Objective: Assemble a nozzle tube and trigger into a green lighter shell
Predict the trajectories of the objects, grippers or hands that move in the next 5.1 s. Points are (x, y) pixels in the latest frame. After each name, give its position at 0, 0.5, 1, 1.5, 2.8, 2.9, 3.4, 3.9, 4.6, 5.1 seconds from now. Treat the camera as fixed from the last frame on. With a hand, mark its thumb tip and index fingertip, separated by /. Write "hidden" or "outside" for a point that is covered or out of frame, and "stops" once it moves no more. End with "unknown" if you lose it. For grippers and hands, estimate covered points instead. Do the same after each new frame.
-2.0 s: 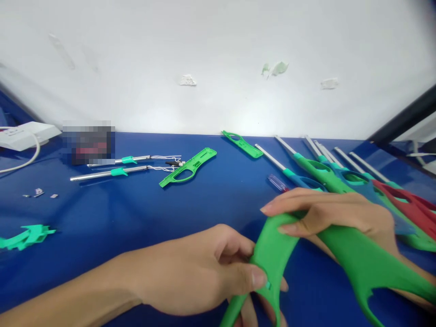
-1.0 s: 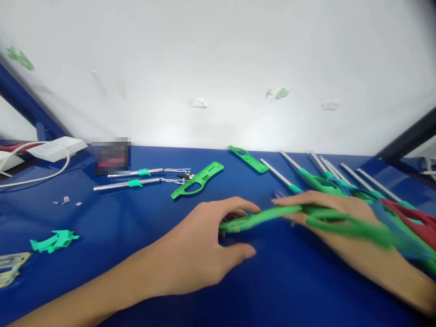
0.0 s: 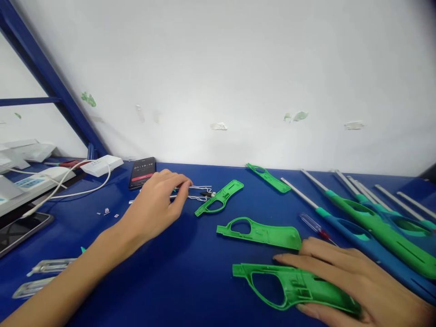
green lighter shell base half: (296, 285) (288, 289) (289, 287) (288, 288) (296, 296) stops
metal nozzle tube with wires: (170, 197) (163, 198) (171, 191) (200, 199) (252, 254) (252, 252) (250, 258) (251, 257) (249, 266) (254, 267)
left hand: (185, 183)/(190, 191) (172, 199)/(169, 193) (176, 199)/(169, 194) (199, 200)/(201, 206) (247, 248)/(250, 255) (247, 247)/(250, 252) (253, 265)/(257, 259) (245, 252)/(251, 259) (236, 260)/(244, 274) (236, 259)/(243, 274)
right hand: (305, 300)/(281, 261) (299, 302)/(274, 264) (304, 296)/(274, 264) (308, 295)/(279, 264) (302, 274)/(283, 268) (302, 271)/(283, 267) (310, 265)/(293, 266) (317, 283)/(296, 274) (301, 272)/(283, 255) (310, 272)/(293, 273)

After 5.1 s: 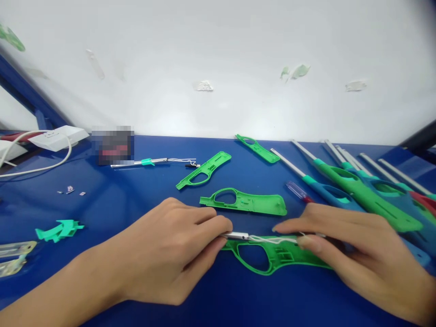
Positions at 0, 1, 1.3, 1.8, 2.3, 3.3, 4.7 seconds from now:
metal nozzle tube with wires: (234, 235) (233, 235) (231, 235) (227, 239) (226, 239) (224, 236) (223, 241)
left hand: (217, 229)/(225, 242) (218, 225)/(220, 243) (214, 224)/(219, 242) (209, 231)/(215, 248) (209, 233)/(211, 252) stops
right hand: (292, 236)/(275, 237) (286, 224)/(278, 229) (284, 234)/(283, 245) (279, 243)/(272, 236) (281, 250)/(270, 238) (288, 252)/(277, 255) (297, 278)/(277, 260)

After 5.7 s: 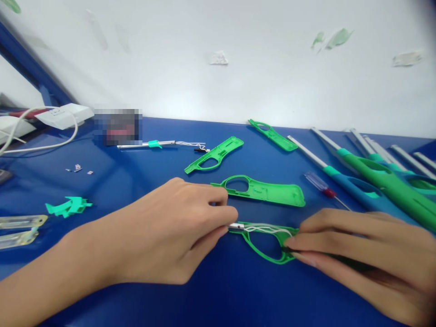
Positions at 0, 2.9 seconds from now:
metal nozzle tube with wires: (234, 226) (220, 221)
left hand: (219, 217)/(213, 239) (217, 221)/(231, 238)
right hand: (309, 250)/(282, 247) (314, 252)/(290, 254)

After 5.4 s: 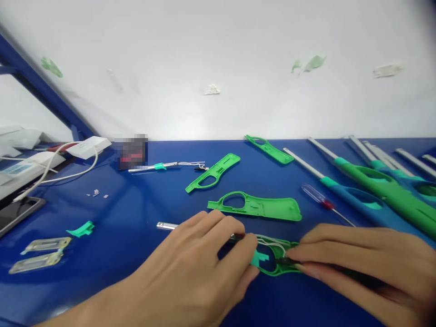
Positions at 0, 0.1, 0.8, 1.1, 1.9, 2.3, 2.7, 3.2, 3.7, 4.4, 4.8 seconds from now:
green lighter shell base half: (283, 256) (285, 256) (287, 256) (289, 255) (293, 249) (295, 251) (295, 248) (295, 246) (295, 246) (294, 248) (293, 251)
metal nozzle tube with wires: (170, 227) (173, 227) (175, 229) (175, 229) (181, 228) (179, 229) (186, 228) (188, 227) (189, 229) (188, 229) (184, 230)
teal plastic trigger: (259, 259) (268, 258) (273, 256) (272, 254) (278, 256) (281, 257) (276, 261) (278, 259) (281, 262) (280, 264) (278, 267)
left hand: (255, 261)/(252, 252) (260, 257)/(258, 252) (272, 257)/(268, 252) (272, 258)/(264, 253) (279, 261)/(270, 248) (310, 272)/(301, 240) (279, 260)/(281, 256) (278, 267)/(287, 253) (277, 263)/(285, 257) (281, 268)/(285, 261) (277, 264)/(284, 265)
right hand: (311, 309)/(286, 268) (313, 311)/(287, 267) (317, 306)/(292, 263) (310, 293)/(290, 268) (314, 272)/(294, 268) outside/(301, 283) (313, 276)/(294, 274) (319, 280)/(294, 277) (335, 295)/(299, 284) (321, 287)/(295, 284) outside/(302, 291)

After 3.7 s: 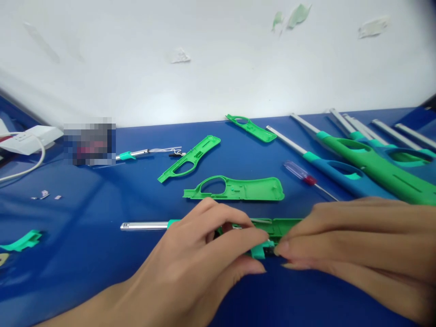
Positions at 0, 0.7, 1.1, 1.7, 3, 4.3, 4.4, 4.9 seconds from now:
green lighter shell base half: (276, 229) (275, 232) (275, 233) (274, 232) (272, 233) (269, 231) (268, 228) (266, 228)
metal nozzle tube with wires: (157, 226) (155, 226) (154, 226) (154, 218) (147, 218) stops
teal plastic trigger: (260, 250) (260, 252) (258, 255) (258, 256) (257, 245) (252, 236) (251, 232) (251, 231)
left hand: (258, 250)/(265, 242) (261, 255)/(266, 247) (258, 251)/(265, 251) (269, 259)/(263, 257) (237, 234)/(254, 253) (248, 227)/(259, 230) (252, 229)/(256, 222) (245, 223)/(246, 234)
right hand: (316, 276)/(280, 269) (302, 270)/(276, 270) outside/(284, 274) (292, 263)/(282, 264) (288, 258)/(279, 260) (280, 240)/(280, 247) (277, 241)/(278, 245) (294, 237)/(270, 235)

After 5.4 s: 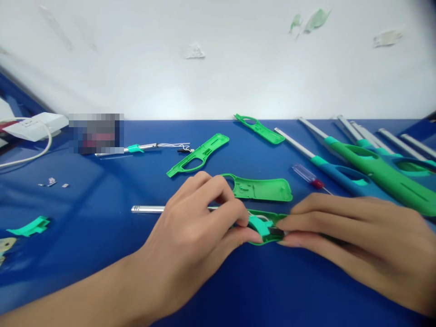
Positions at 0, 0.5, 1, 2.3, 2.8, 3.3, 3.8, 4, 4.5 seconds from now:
metal nozzle tube with wires: (154, 209) (156, 209) (156, 208) (156, 198) (154, 200) (149, 199) (147, 196) (147, 195) (157, 198)
teal plastic trigger: (260, 224) (261, 224) (261, 224) (261, 216) stops
left hand: (256, 216)/(243, 227) (249, 217)/(250, 228) (255, 216)/(255, 219) (220, 197)/(237, 209) (215, 199)/(240, 210) (217, 198)/(236, 214) (214, 198)/(224, 215) (214, 197)/(226, 219) (197, 219)/(222, 219)
right hand: (297, 238)/(276, 236) (295, 236)/(275, 234) (287, 236)/(268, 236) (264, 223)/(258, 217) (266, 222)/(264, 221) (262, 224)/(253, 224) (261, 225)/(258, 230) (261, 227)/(257, 228) (259, 223)/(257, 226)

